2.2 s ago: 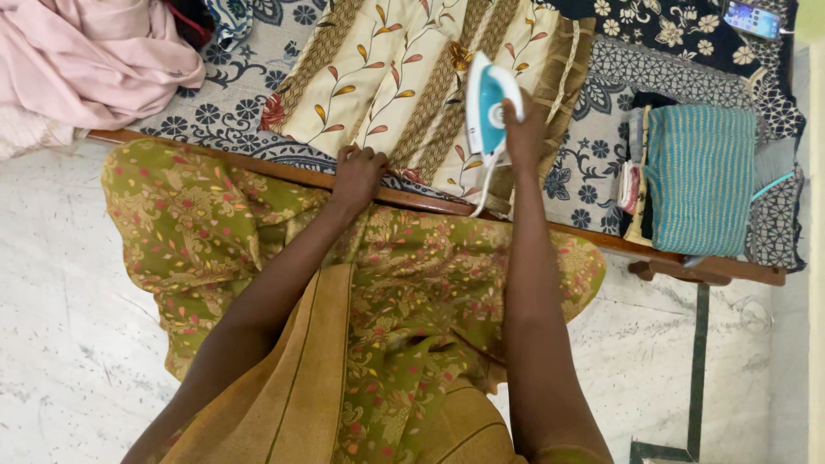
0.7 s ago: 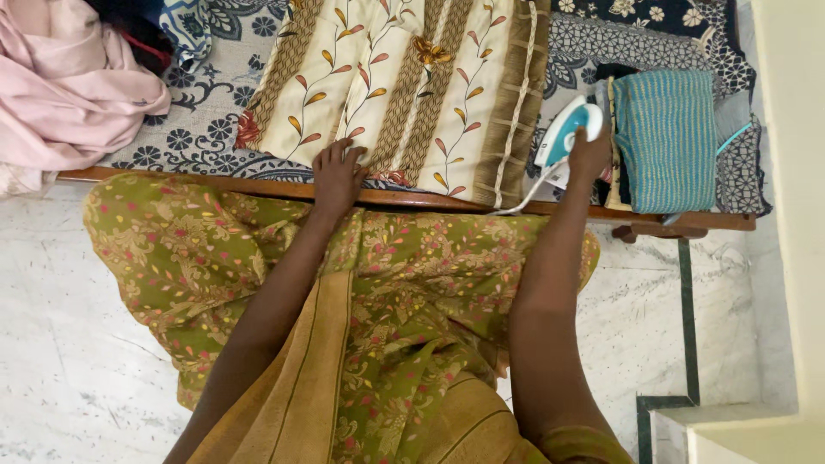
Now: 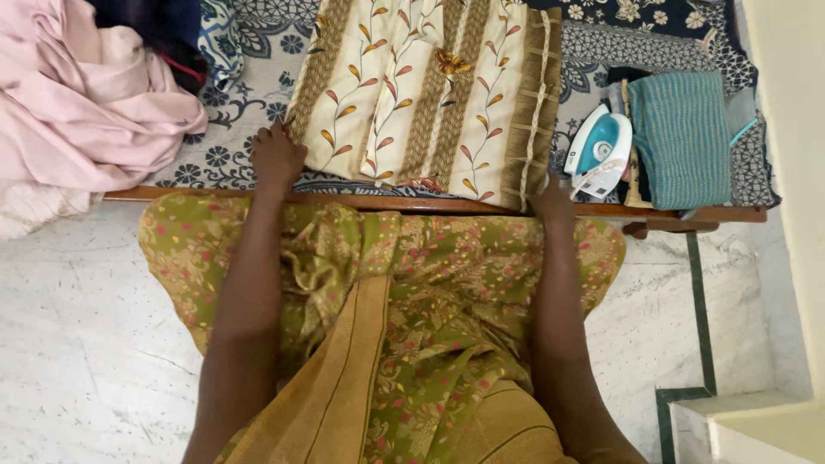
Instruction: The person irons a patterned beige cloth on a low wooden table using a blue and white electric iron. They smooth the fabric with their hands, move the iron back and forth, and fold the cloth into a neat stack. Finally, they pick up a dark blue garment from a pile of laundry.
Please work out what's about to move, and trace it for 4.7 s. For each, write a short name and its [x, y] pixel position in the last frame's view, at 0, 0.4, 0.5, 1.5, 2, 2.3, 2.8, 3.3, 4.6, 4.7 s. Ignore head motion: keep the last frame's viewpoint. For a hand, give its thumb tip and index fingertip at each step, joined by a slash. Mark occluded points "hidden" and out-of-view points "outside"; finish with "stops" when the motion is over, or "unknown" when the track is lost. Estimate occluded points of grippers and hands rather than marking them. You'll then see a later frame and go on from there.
blue and white electric iron: [599, 151] [599, 151] [599, 151] [599, 151] [599, 151] [599, 151] [599, 151] [599, 151] [331, 83] [358, 76]
beige leaf-patterned cloth: [425, 97] [389, 66] [383, 45] [288, 159] [254, 161] [341, 37] [418, 83] [411, 85] [398, 80] [398, 80]
left hand: [306, 146]/[281, 118] [352, 135]/[350, 120] [358, 142]/[351, 119] outside unknown
right hand: [533, 192]/[551, 174] [428, 96]/[429, 72] [389, 101]/[386, 80] [387, 39]/outside [486, 179]/[480, 149] [525, 46]/[524, 43] [521, 136]/[516, 130] [518, 158]/[511, 147] [351, 84]/[363, 54] [371, 83]/[384, 51]

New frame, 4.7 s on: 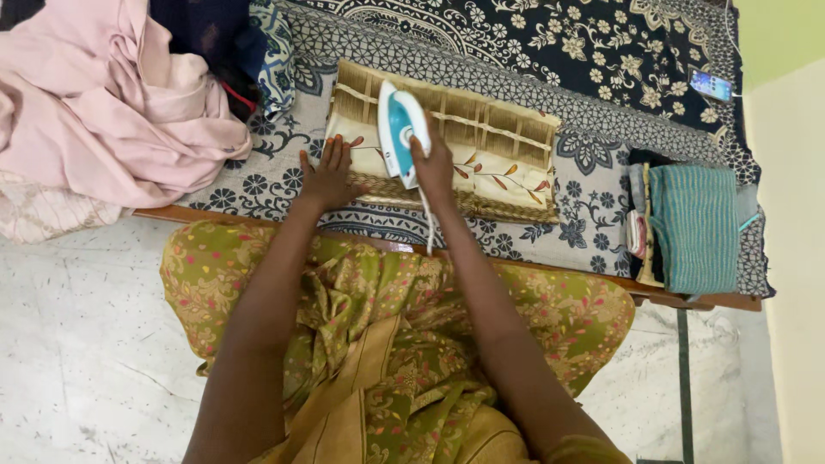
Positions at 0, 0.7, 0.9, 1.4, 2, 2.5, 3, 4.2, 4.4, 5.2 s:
blue and white electric iron: [402, 133] [483, 146] [387, 157] [409, 125] [429, 110] [377, 159] [551, 187] [522, 172] [561, 186] [518, 175]
left hand: [366, 191]/[345, 145] [349, 165]/[333, 138] [341, 162]/[321, 143] [338, 163]/[319, 150] [334, 163]/[322, 158] [336, 161]/[322, 150] [337, 162]/[322, 150] [341, 168]/[344, 140] [342, 168]/[341, 138] [343, 193]/[338, 143]
right hand: [413, 141]/[429, 113] [494, 155]/[516, 133] [401, 159]/[418, 130] [415, 125]/[438, 104] [438, 108]/[459, 84] [385, 163]/[403, 133] [561, 193]/[588, 181] [558, 175]/[546, 172] [592, 198]/[578, 191] [529, 183]/[549, 165]

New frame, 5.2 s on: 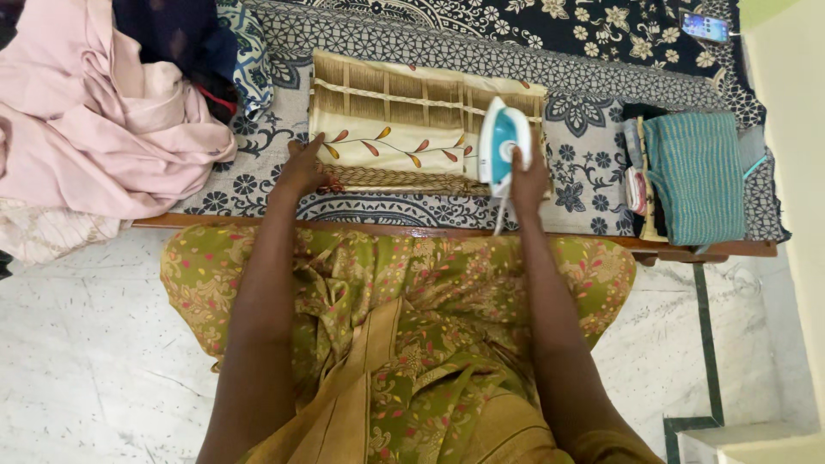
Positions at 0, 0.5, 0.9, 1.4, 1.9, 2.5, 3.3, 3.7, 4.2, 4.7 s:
blue and white electric iron: [504, 144] [606, 183] [606, 183] [606, 183] [606, 183] [588, 176] [540, 117] [447, 130] [438, 139] [462, 105]
beige leaf-patterned cloth: [428, 126] [428, 126] [429, 126] [405, 128] [383, 125] stops
left hand: [330, 184]/[318, 134] [334, 181]/[323, 142] [432, 220]/[436, 184] [409, 171]/[402, 152] [391, 159]/[383, 144] [400, 183]/[398, 169] [436, 193]/[437, 158] [408, 193]/[415, 181] stops
right hand: [516, 151]/[535, 130] [560, 166]/[587, 152] [526, 182]/[541, 180] [480, 135]/[486, 125] [412, 171]/[407, 160] [596, 152]/[634, 130] [554, 140]/[570, 122] [464, 130]/[469, 106] [455, 136]/[459, 111] [475, 99]/[487, 80]

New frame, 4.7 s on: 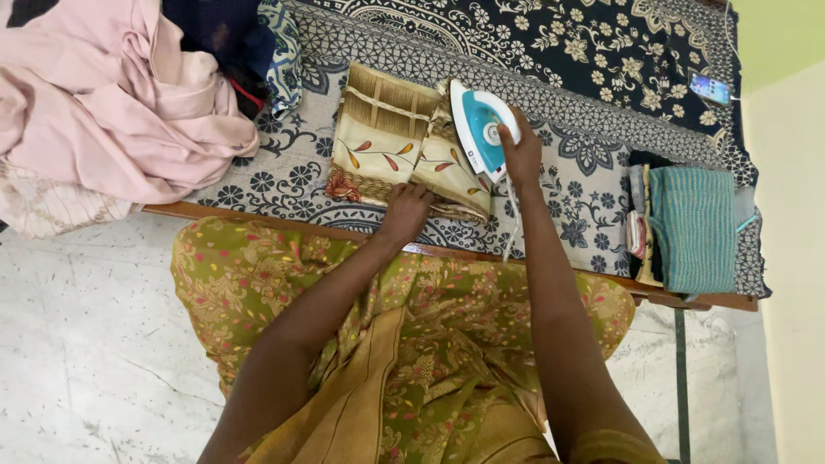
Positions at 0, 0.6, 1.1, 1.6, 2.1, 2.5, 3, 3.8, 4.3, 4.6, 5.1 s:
blue and white electric iron: [483, 129] [532, 189] [547, 199] stops
beige leaf-patterned cloth: [412, 142] [409, 145] [408, 143] [417, 136] [440, 137] [446, 147] [457, 148] [492, 156] [455, 193] [411, 192] [411, 197]
left hand: [424, 207]/[429, 199] [420, 181]/[421, 163] [413, 204]/[402, 200] [340, 157]/[342, 117] [486, 191]/[496, 163] [436, 191]/[437, 186] [463, 234]/[465, 204] [437, 173]/[453, 148] [371, 143]/[372, 134] [339, 161]/[321, 151] [350, 167]/[328, 147]
right hand: [498, 125]/[511, 109] [549, 198]/[560, 183] [498, 188]/[509, 169] [420, 168]/[425, 144] [497, 166]/[477, 159] [467, 163]/[469, 152] [473, 186]/[488, 176] [468, 187]/[510, 149] [514, 172]/[516, 159] [461, 184]/[467, 184] [455, 190]/[457, 193]

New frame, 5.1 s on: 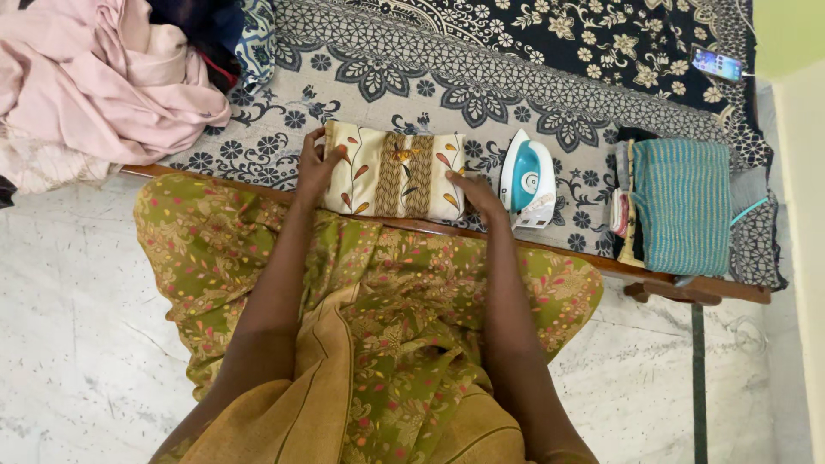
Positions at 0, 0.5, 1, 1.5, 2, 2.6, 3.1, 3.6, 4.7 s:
blue and white electric iron: [527, 179] [523, 174] [519, 132] [412, 157] [492, 159] [383, 172] [508, 179] [522, 191] [430, 141]
beige leaf-patterned cloth: [393, 173] [414, 167] [414, 163] [420, 158] [420, 158] [420, 158] [428, 160] [484, 49] [404, 103]
left hand: [344, 148]/[326, 130] [356, 152]/[343, 140] [361, 159]/[339, 136] [362, 161]/[343, 137] [365, 164]/[348, 143] [359, 157]/[345, 142] [379, 143]/[381, 144] [458, 75]/[473, 69] [421, 220]/[430, 191]
right hand: [448, 172]/[454, 178] [536, 163]/[560, 149] [532, 139]/[559, 112] [419, 154]/[428, 121] [505, 159]/[520, 136] [396, 171]/[403, 140] [515, 170]/[531, 148] [532, 185]/[554, 166] [440, 124]/[448, 103]

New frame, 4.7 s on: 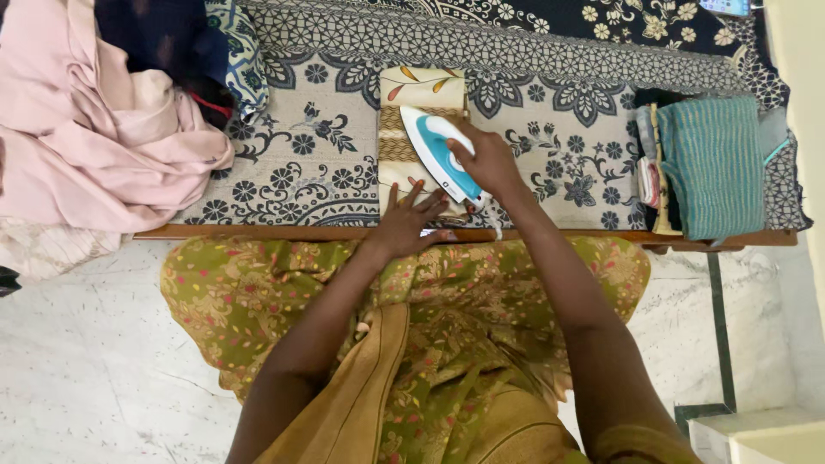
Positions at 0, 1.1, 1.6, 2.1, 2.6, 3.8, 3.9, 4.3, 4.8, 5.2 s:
blue and white electric iron: [441, 153] [412, 149] [408, 163] [547, 178] [560, 187] stops
beige leaf-patterned cloth: [415, 133] [415, 133] [415, 133] [425, 149] [441, 154] [756, 151] [741, 159] [735, 178] stops
left hand: [445, 235]/[447, 202] [399, 193]/[392, 172] [395, 202]/[385, 167] [401, 197]/[377, 165] [412, 190]/[391, 162] [414, 207]/[408, 180] [413, 207]/[407, 181] [412, 206]/[407, 183] [408, 214]/[397, 178] [410, 222]/[407, 178]
right hand: [453, 138]/[456, 111] [426, 132]/[429, 104] [415, 143]/[417, 118] [557, 159]/[571, 141] [441, 201]/[443, 164] [767, 197]/[776, 195] [749, 203]/[766, 209] [769, 182]/[819, 189] [702, 164]/[740, 147] [570, 157]/[579, 131]

